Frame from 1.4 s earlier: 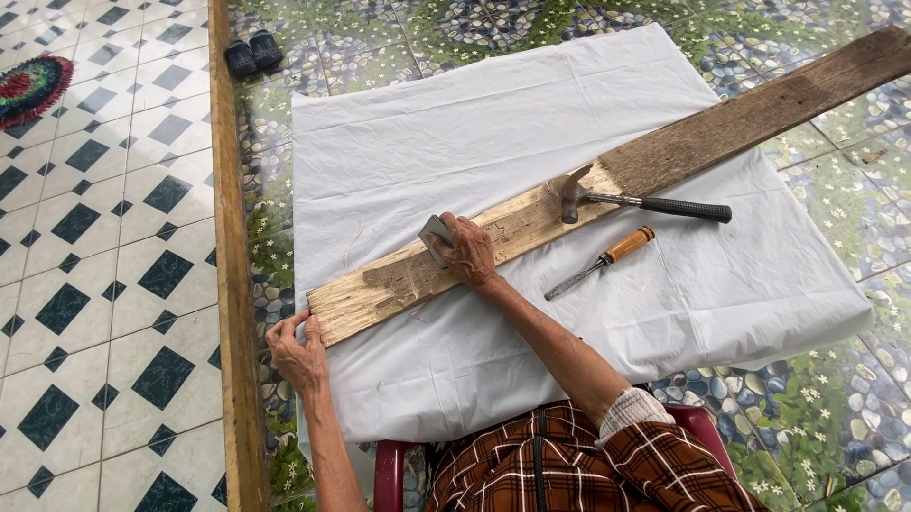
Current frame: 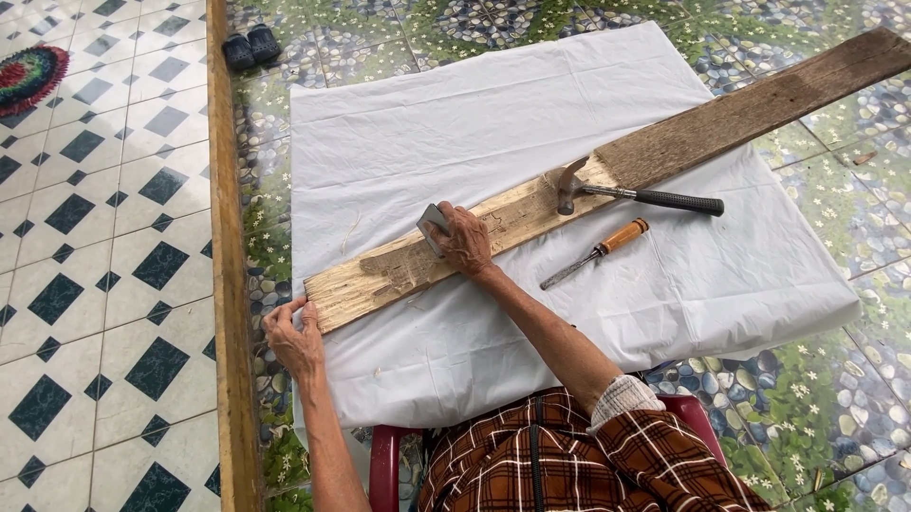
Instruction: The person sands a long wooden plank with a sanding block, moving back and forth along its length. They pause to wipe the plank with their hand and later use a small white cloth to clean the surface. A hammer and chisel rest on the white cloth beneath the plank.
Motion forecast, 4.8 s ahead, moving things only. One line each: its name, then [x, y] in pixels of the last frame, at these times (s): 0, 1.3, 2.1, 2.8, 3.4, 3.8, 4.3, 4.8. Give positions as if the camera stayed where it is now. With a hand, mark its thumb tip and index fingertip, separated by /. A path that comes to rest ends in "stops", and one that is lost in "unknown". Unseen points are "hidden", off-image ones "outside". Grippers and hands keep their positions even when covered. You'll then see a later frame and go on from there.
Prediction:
gray sanding block: [433, 225] [434, 225] [434, 223] [373, 225] [353, 245] [330, 255] [352, 234] [372, 248]
left hand: [309, 305]/[304, 301] [318, 300]/[305, 296] [330, 294]/[304, 286] stops
right hand: [425, 222]/[438, 214] [424, 222]/[439, 214] [421, 225]/[439, 210] [361, 234]/[368, 219] [347, 249]/[350, 240] [335, 252]/[335, 250] [351, 246]/[342, 233] [366, 257]/[365, 239]

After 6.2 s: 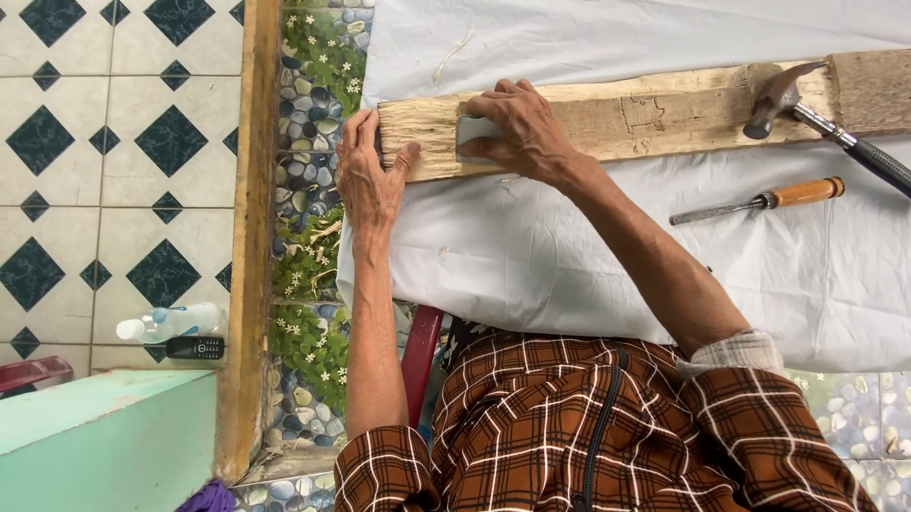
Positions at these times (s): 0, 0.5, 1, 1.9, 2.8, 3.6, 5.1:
gray sanding block: [478, 134] [515, 84] [524, 116] [609, 113] [662, 108] [637, 86] [685, 100]
right hand: [467, 153]/[466, 124] [493, 100]/[502, 79] [508, 127]/[529, 113] [588, 122]/[614, 118] [641, 115]/[661, 110] [633, 93]/[639, 83] [668, 101]/[688, 95]

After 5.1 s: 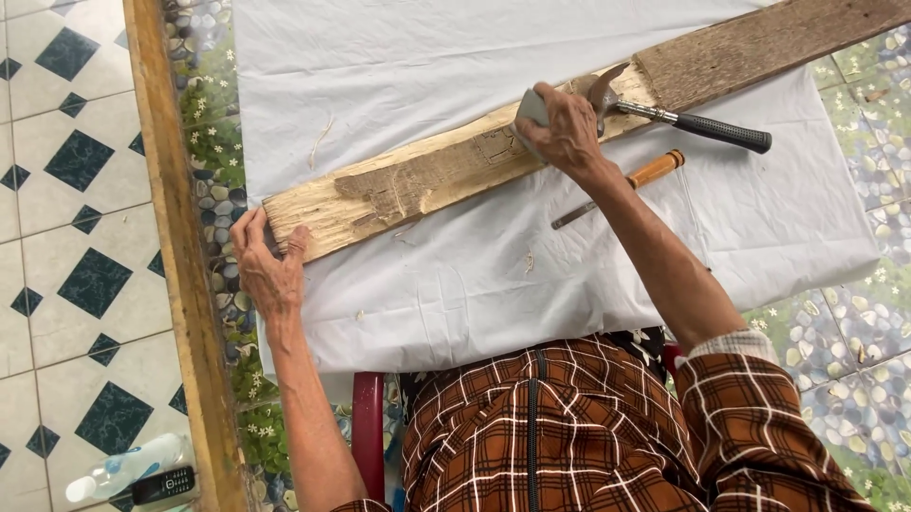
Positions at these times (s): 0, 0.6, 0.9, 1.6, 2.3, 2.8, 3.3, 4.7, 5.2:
gray sanding block: [534, 117] [525, 95] [561, 98] [561, 136] [499, 175] [476, 179] [451, 194] [562, 208] [655, 247]
right hand: [520, 121]/[534, 112] [510, 89]/[533, 74] [549, 87]/[561, 79] [545, 141]/[559, 133] [497, 164]/[490, 172] [474, 169]/[468, 177] [448, 186]/[445, 193] [550, 216]/[552, 197] [639, 255]/[641, 218]

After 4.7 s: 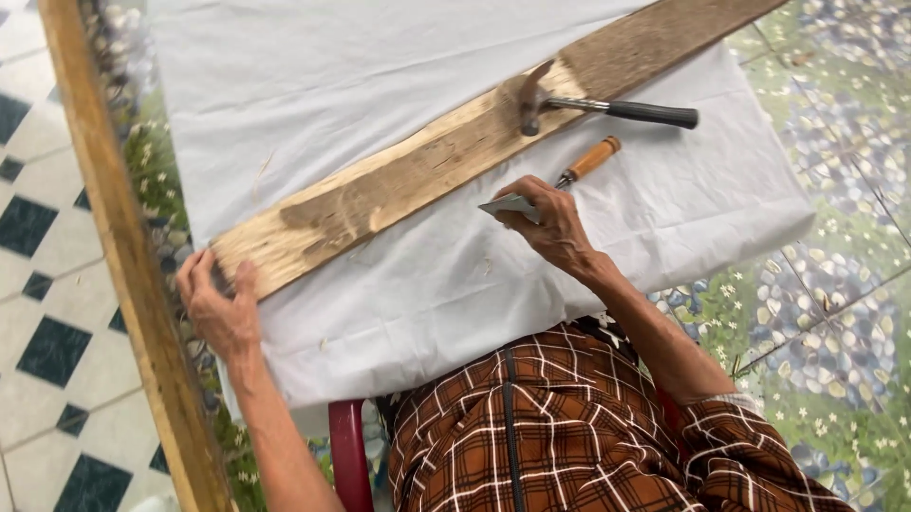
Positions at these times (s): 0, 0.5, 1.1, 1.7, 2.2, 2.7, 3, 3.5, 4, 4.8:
gray sanding block: [510, 208] [605, 232] [613, 214] stops
claw hammer with black grip: [604, 108] [604, 108] [603, 111] [667, 108] [666, 125] stops
left hand: [249, 264]/[213, 252] [239, 265]/[215, 255] [229, 268]/[212, 257] [228, 268]/[210, 258] [229, 266]/[210, 255] [232, 266]/[207, 250] [235, 270]/[209, 255] [217, 259]/[207, 248] [217, 248]/[220, 238] [235, 245]/[231, 237]
right hand: [495, 217]/[494, 199] [587, 243]/[585, 207] [583, 123]/[586, 104] [634, 106]/[654, 92] [632, 113]/[652, 105] [645, 117]/[652, 105] [635, 116]/[651, 102] [643, 111]/[651, 100] [640, 112]/[651, 99] [628, 117]/[639, 82]

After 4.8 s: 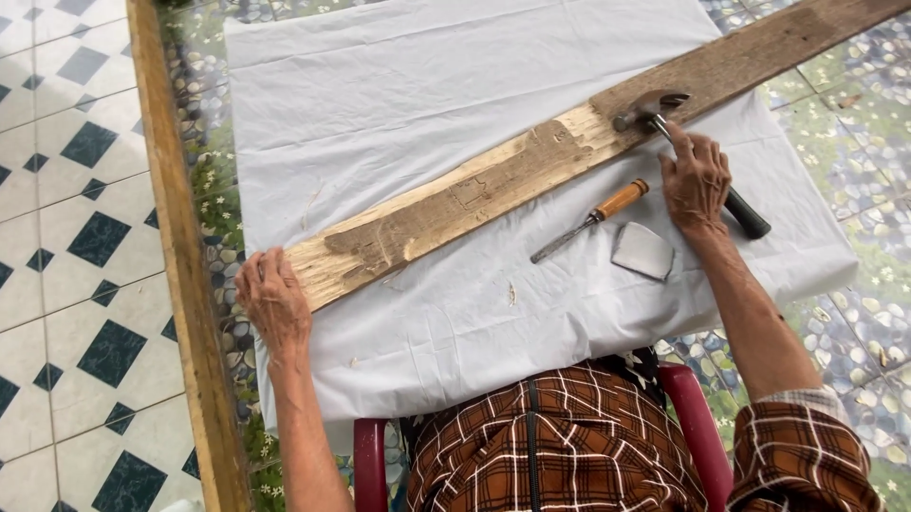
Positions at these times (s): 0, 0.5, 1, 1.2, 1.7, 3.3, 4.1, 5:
left hand: [283, 261]/[280, 254] [283, 262]/[283, 255] [274, 253]/[276, 248] [274, 254]/[276, 248] [326, 226]/[331, 207] [260, 235]/[242, 220] [254, 235]/[264, 235] [284, 251]/[277, 242]
right hand: [658, 156]/[669, 123] [667, 156]/[668, 120] [661, 154]/[667, 116] [664, 155]/[666, 117] [665, 158]/[669, 120] [517, 312]/[561, 328] [422, 282]/[408, 276] [394, 267]/[367, 267]

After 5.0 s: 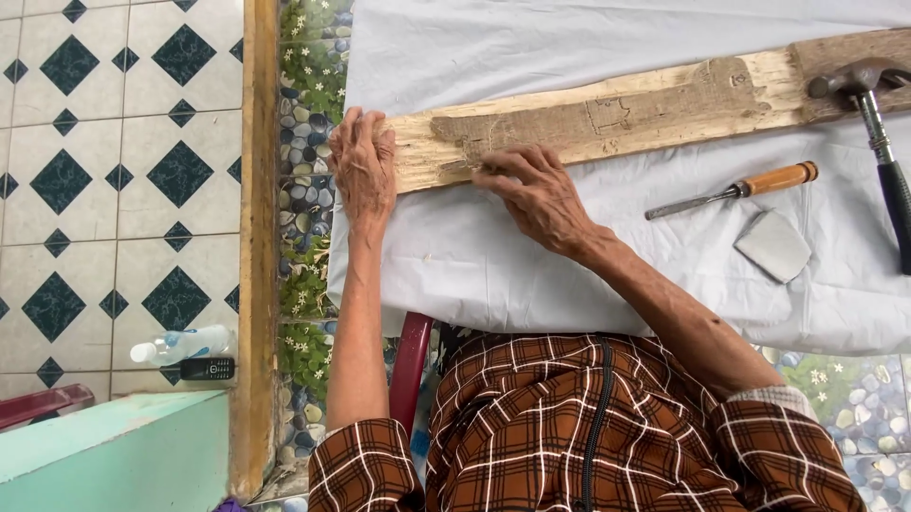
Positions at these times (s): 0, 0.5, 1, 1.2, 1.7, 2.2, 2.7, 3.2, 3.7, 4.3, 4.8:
right hand: [499, 184]/[475, 175] [501, 178]/[480, 158] [493, 104]/[510, 98] [494, 94]/[512, 97] [501, 90]/[515, 99] [542, 101]/[540, 99] [555, 168]/[546, 140] [535, 175]/[528, 136] [554, 170]/[546, 138] [755, 224]/[754, 209] [566, 365]/[546, 360]

